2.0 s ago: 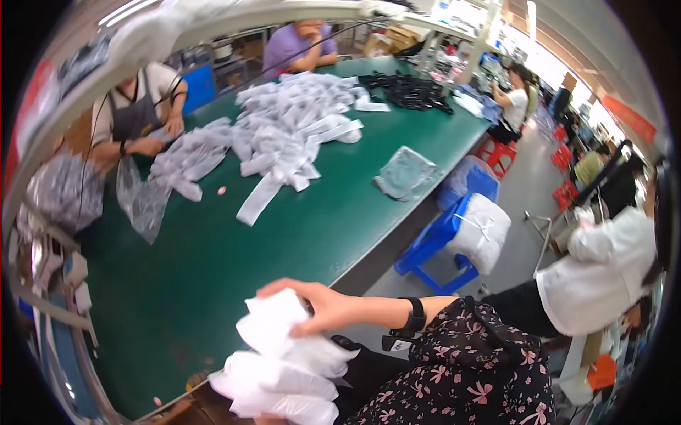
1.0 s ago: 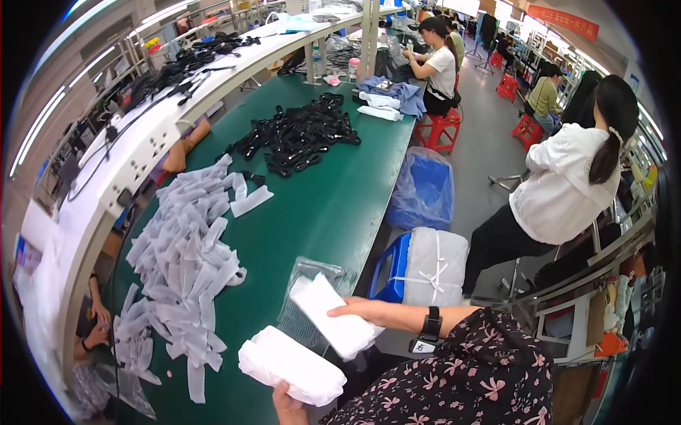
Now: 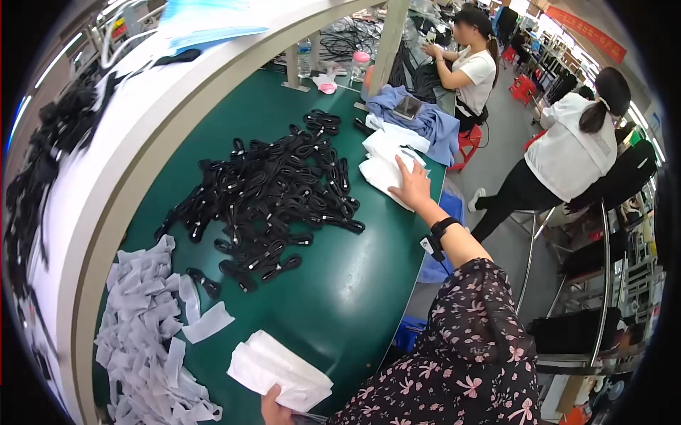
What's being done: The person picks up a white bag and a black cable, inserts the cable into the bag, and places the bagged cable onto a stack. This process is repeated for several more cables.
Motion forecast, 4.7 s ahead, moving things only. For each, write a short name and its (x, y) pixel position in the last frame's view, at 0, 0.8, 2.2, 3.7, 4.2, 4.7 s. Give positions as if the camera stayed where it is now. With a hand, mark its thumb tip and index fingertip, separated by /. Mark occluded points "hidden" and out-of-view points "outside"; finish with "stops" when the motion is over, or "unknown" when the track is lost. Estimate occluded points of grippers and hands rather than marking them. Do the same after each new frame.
pack of white bags: (389, 175) (401, 158) hidden hidden hidden hidden
pack of white bags: (279, 371) (390, 199) (407, 159) (363, 344) (368, 351) (364, 361)
left hand: (278, 390)/(276, 378) (395, 201)/(385, 193) (369, 339)/(365, 313) (367, 345)/(328, 333) (373, 348)/(350, 331) (364, 351)/(349, 341)
right hand: (390, 192)/(397, 157) (420, 160)/(417, 141) (411, 169)/(414, 157) (365, 338)/(363, 338) (363, 346)/(361, 340) (380, 349)/(388, 348)

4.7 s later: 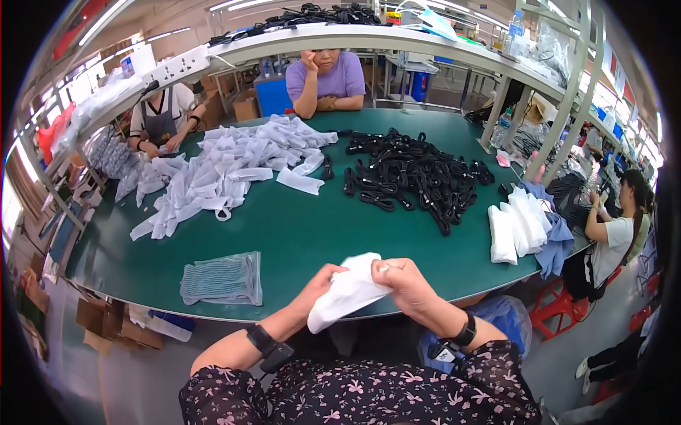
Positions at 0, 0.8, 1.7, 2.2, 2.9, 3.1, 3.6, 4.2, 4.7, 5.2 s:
pack of white bags: (348, 290) (353, 271) (360, 270) (361, 268) (343, 269) (351, 273) (355, 266) (514, 225) stops
stack of flat white bags: hidden hidden hidden hidden (390, 241) (385, 234) (314, 274) (351, 280) (341, 234) (325, 266)
coiled black cable: (442, 221) (442, 221) (442, 221) (442, 221) (442, 221) (442, 221) (442, 221) (442, 221) (442, 221) (428, 217)
left hand: (355, 292)/(358, 274) (346, 265)/(341, 254) (350, 260)/(344, 249) (347, 270)/(331, 252) (326, 256)/(317, 243) (331, 251)/(317, 229) (309, 271)/(306, 259) (345, 278)/(345, 262) (329, 266)/(338, 230) (337, 275)/(343, 258)
right hand: (372, 284)/(375, 297) (358, 267)/(359, 267) (365, 261)/(369, 260) (352, 258)/(356, 253) (393, 237)/(396, 219) (395, 231)/(395, 211) (336, 269)/(354, 262) (515, 216)/(514, 226) (482, 208)/(494, 198) (439, 223)/(444, 219)

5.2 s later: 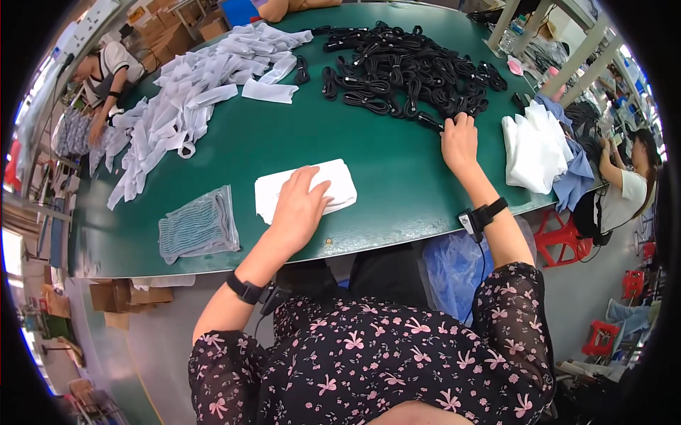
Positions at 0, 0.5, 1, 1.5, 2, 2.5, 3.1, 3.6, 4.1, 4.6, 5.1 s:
coiled black cable: (432, 123) (395, 154) (364, 189) (362, 189) (295, 147) hidden hidden hidden hidden hidden hidden
translucent white bag: hidden hidden (316, 185) (321, 187) (296, 145) (245, 99) stops
left hand: (323, 199)/(328, 178) (333, 181)/(331, 179) (328, 177)/(326, 174) (335, 180)/(334, 176) (278, 116)/(282, 122) (258, 264)/(269, 259) (294, 336)/(301, 327) (272, 331)/(274, 322) (271, 331)/(274, 326) (256, 319)/(260, 312) (273, 290)/(278, 281)
right hand: (444, 129)/(450, 125) (408, 163)/(410, 161) (375, 189)/(375, 191) (364, 190)/(367, 177) (349, 155)/(347, 142) (433, 267)/(432, 271) (401, 250)/(397, 248) (374, 240)/(370, 240) (407, 267)/(404, 266) (432, 295)/(431, 291) (460, 140)/(456, 127)

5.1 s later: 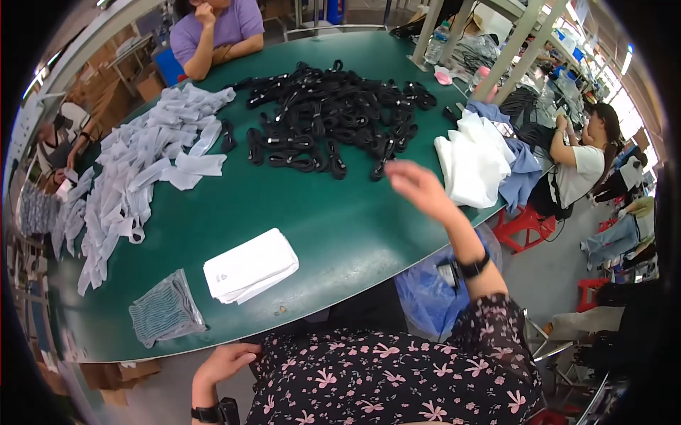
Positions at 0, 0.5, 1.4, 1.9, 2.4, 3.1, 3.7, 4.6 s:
pile of coiled black cables: (330, 115) (330, 115) (319, 131) (311, 137) stops
coiled black cable: hidden hidden hidden (305, 184) (309, 190) (313, 212) (315, 243) (303, 259)
translucent white bag: hidden hidden hidden hidden hidden hidden (257, 266) (246, 251)
left hand: (251, 356)/(253, 346) (248, 323)/(230, 294) (251, 310)/(235, 286) (188, 311)/(180, 304) (262, 287)/(241, 249) (284, 262)/(274, 240) (278, 257)/(275, 257) (273, 260)/(271, 257)
right hand: (394, 182)/(388, 168) (428, 97)/(445, 98) (368, 119)/(378, 109) (322, 172)/(325, 159) (319, 194)/(320, 190) (330, 219)/(328, 207) (333, 251)/(323, 236) (328, 260)/(311, 250)

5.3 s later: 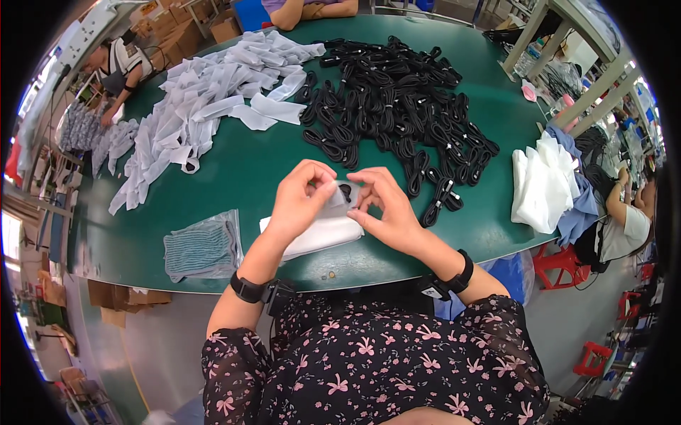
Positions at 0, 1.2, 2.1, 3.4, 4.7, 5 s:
translucent white bag: (333, 199) (297, 136) stops
coiled black cable: hidden (372, 214) (394, 219) (364, 221) hidden hidden
translucent white bag: hidden (309, 224) (297, 211) (304, 212) (272, 139) (272, 139)
coiled black cable: hidden (400, 170) (400, 170) (400, 170) (405, 176) (392, 189)
left hand: (332, 186)/(329, 183) (333, 219)/(330, 217) (328, 220)/(327, 218) (328, 216)/(326, 215) (348, 231)/(346, 222) (334, 217)/(329, 214)
right hand: (351, 210)/(352, 183) (384, 225)/(382, 208) (383, 224)/(387, 201) (373, 231)/(376, 215) (401, 186)/(407, 174) (402, 197)/(405, 187)

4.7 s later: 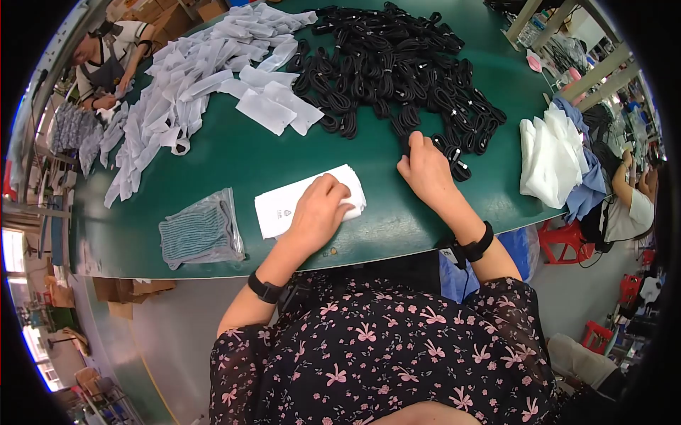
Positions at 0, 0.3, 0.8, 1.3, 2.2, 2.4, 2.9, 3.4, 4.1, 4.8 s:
translucent white bag: (296, 108) (296, 108) (296, 108) (296, 108) (296, 108) (296, 108) (303, 116) (282, 81) hidden hidden
coiled black cable: (409, 146) (395, 159) (378, 175) (374, 203) hidden hidden hidden hidden hidden hidden
translucent white bag: hidden (308, 196) (307, 197) (307, 197) (240, 120) (232, 123) (247, 136) (255, 116) hidden hidden
left hand: (349, 205)/(347, 196) (334, 191)/(329, 188) (334, 190)/(329, 188) (341, 197)/(341, 195) (274, 144)/(259, 113) (270, 146)/(257, 115) (254, 112)/(246, 110) (242, 86)/(239, 88) (178, 232)/(166, 223) (197, 225)/(190, 220)
right hand: (405, 156)/(411, 144) (406, 168)/(409, 157) (393, 185)/(393, 171) (385, 208)/(381, 193) (314, 125)/(307, 113) (300, 125)/(298, 113) (282, 93)/(287, 88) (261, 49)/(263, 53) (276, 102)/(271, 76) (356, 121)/(353, 105)

